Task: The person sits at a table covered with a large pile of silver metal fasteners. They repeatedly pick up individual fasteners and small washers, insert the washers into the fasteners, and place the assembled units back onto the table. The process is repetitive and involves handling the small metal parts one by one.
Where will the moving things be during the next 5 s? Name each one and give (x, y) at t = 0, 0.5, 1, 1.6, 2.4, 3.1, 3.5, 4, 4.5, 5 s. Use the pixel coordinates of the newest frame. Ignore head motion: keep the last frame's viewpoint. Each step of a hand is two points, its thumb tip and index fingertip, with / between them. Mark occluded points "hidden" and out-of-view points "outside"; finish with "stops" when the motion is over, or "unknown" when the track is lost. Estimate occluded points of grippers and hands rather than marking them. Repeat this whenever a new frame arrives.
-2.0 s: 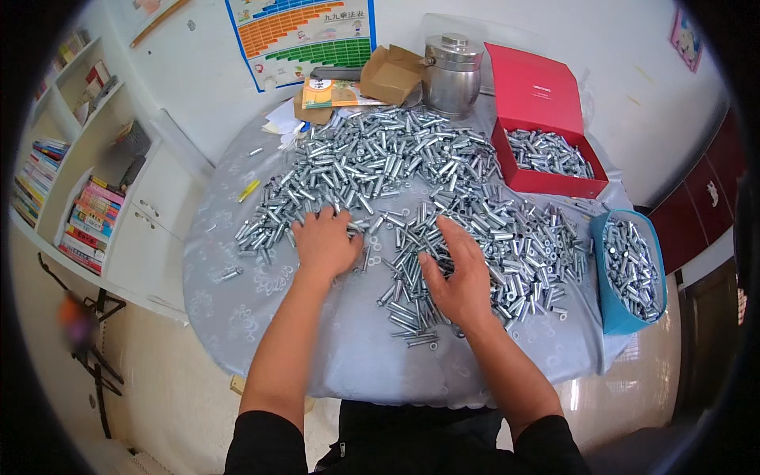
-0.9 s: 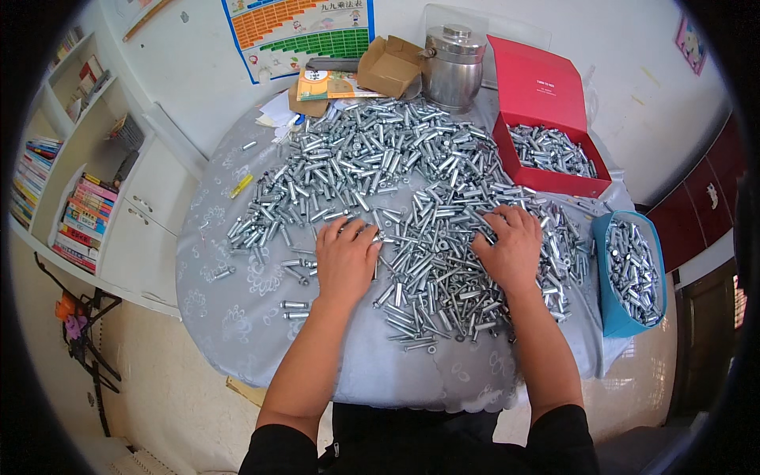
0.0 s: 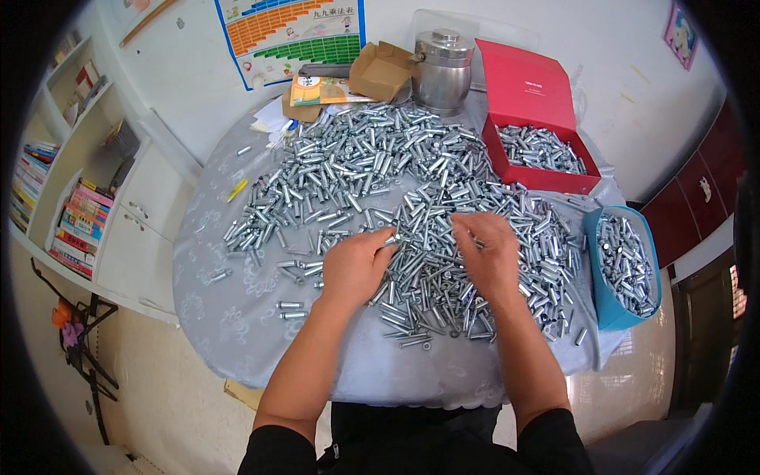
silver expansion bolt: (391, 241) (412, 253) (421, 247) (419, 246) (419, 246) (421, 246) (422, 243) (419, 246) stops
left hand: (393, 249)/(392, 231) (418, 260)/(419, 231) (412, 254)/(415, 241) (408, 249)/(414, 241) (410, 251)/(415, 241) (407, 248)/(415, 240) (404, 247)/(413, 239) (399, 243)/(408, 251) (395, 239)/(404, 257) (394, 239)/(402, 255)
right hand: (459, 230)/(459, 216) (422, 249)/(419, 246) (439, 241)/(436, 246) (435, 249)/(431, 241) (436, 246)/(431, 237) (438, 244)/(433, 239) (439, 243)/(433, 236) (435, 249)/(432, 242) (430, 254)/(428, 243) (434, 249)/(433, 240)

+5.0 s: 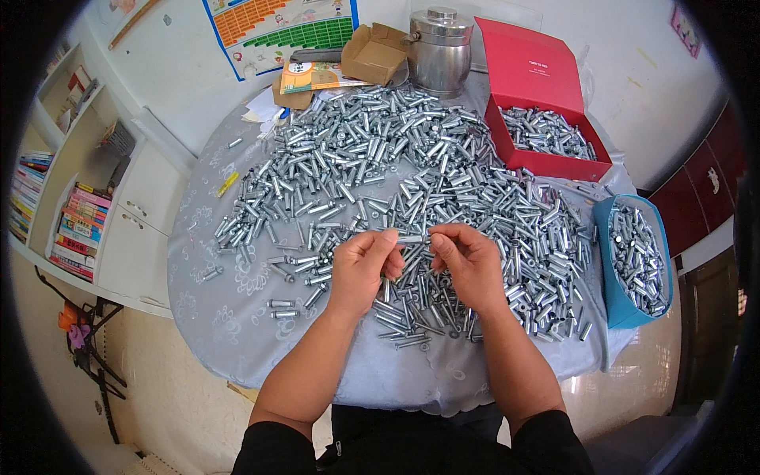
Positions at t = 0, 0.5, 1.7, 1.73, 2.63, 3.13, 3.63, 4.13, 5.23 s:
silver expansion bolt: hidden hidden (367, 226) (372, 225) (407, 254) (414, 246) stops
left hand: (389, 232)/(399, 249) (404, 248)/(409, 233) (359, 238)/(356, 224) (364, 238)/(360, 224) (407, 260)/(405, 224) (405, 253)/(408, 240) (399, 246)/(403, 235) (402, 249)/(408, 246) (399, 246)/(406, 237)
right hand: (433, 243)/(432, 233) (428, 250)/(427, 230) (450, 233)/(452, 219) (446, 235)/(448, 222) (425, 249)/(428, 241) (437, 240)/(433, 242) (439, 234)/(430, 246) (433, 242)/(429, 248) (431, 246)/(427, 238)

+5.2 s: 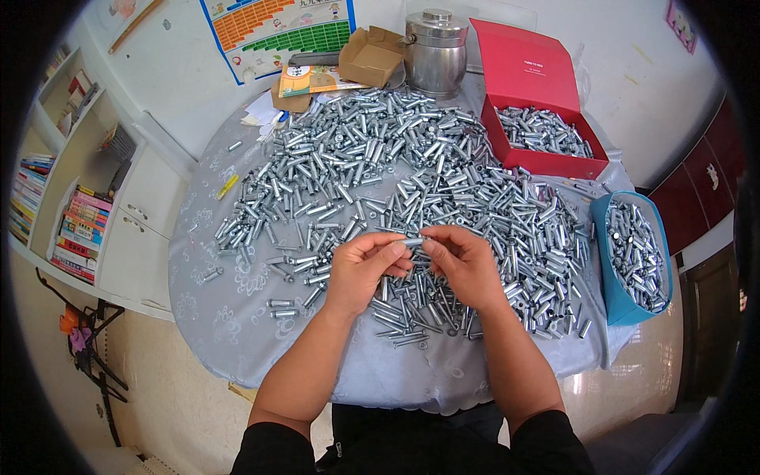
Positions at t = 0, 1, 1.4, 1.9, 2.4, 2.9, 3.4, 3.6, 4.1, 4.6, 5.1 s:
silver expansion bolt: (412, 241) (408, 241) (407, 242) (405, 238) (411, 240) (419, 245) (456, 221) hidden hidden hidden hidden
silver expansion bolt: hidden hidden hidden hidden hidden hidden hidden hidden hidden (359, 233) (405, 252)
left hand: (395, 245)/(402, 237) (389, 237)/(395, 249) (387, 233)/(392, 252) (386, 235)/(391, 247) (399, 245)/(403, 236) (397, 248)/(406, 239) (388, 247)/(391, 233) (343, 230)/(340, 216) (354, 245)/(346, 231) (359, 239)/(353, 230) (405, 258)/(406, 245)
right hand: (427, 245)/(423, 237) (430, 250)/(427, 239) (426, 252)/(425, 241) (441, 236)/(440, 216) (426, 251)/(426, 223) (423, 251)/(420, 240) (459, 231)/(461, 215) (456, 232)/(459, 211) (448, 235)/(453, 215) (445, 235)/(447, 219) (423, 245)/(425, 246)

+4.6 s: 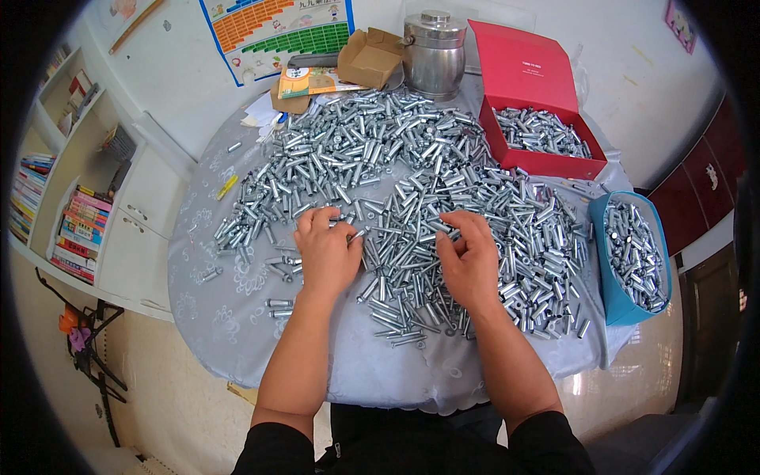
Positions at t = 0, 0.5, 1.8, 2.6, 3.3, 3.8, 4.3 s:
silver expansion bolt: (357, 234) (403, 252) (409, 241) (409, 238) (437, 226) (453, 226) hidden
left hand: (358, 240)/(351, 230) (403, 258)/(403, 245) (390, 244)/(397, 236) (389, 243)/(394, 234) (392, 247)/(392, 242) (319, 231)/(317, 217) (366, 240)/(366, 227)
right hand: (443, 235)/(445, 219) (420, 245)/(423, 246) (425, 244)/(422, 234) (436, 240)/(436, 226) (444, 237)/(445, 222) (449, 232)/(451, 218) (434, 238)/(433, 231)

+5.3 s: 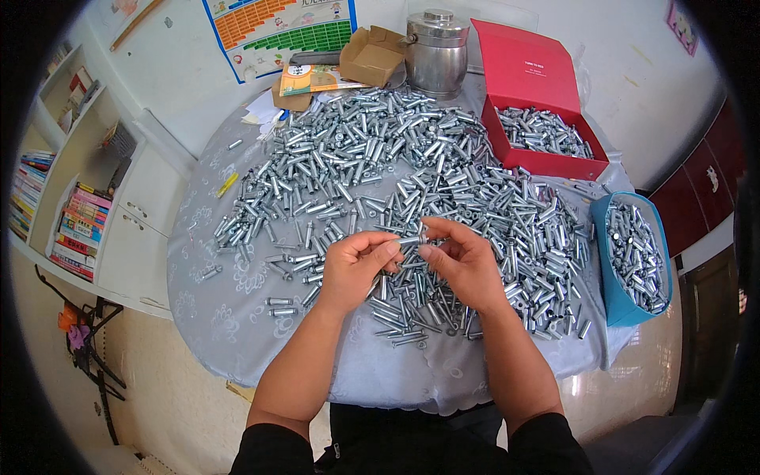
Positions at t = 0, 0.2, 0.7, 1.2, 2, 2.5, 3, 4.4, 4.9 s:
silver expansion bolt: (410, 240) (408, 240) (410, 243) (407, 240) (411, 240) (409, 246) (459, 225) hidden hidden
left hand: (392, 246)/(396, 239) (391, 246)/(395, 239) (392, 246)/(397, 239) (389, 244)/(394, 234) (390, 243)/(396, 236) (397, 251)/(402, 239) (365, 232)/(360, 218) (395, 247)/(401, 234) (394, 246)/(400, 236)
right hand: (426, 245)/(423, 236) (425, 246)/(422, 237) (426, 244)/(423, 238) (425, 243)/(421, 238) (427, 244)/(423, 235) (428, 244)/(429, 227) (455, 230)/(456, 218) (429, 242)/(424, 238) (428, 242)/(423, 235)

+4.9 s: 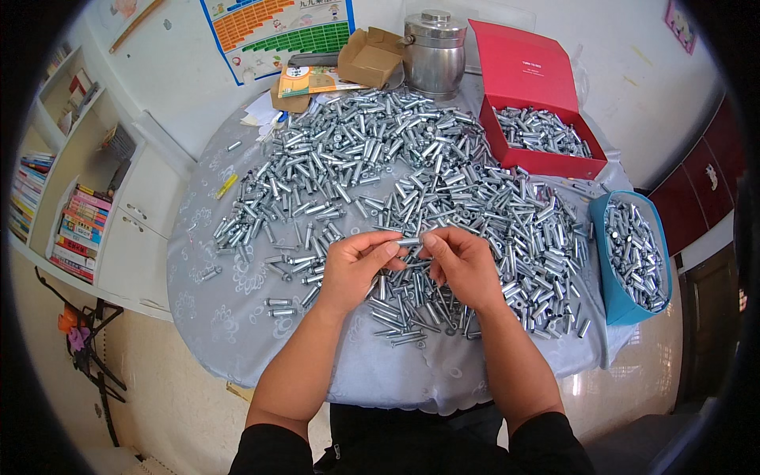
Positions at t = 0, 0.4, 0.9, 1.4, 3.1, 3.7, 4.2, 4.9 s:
left hand: (393, 246)/(399, 235) (393, 245)/(399, 235) (393, 244)/(399, 237) (379, 233)/(387, 249) (356, 222)/(353, 216) (400, 245)/(405, 229) (394, 242)/(399, 234) (394, 238)/(398, 234)

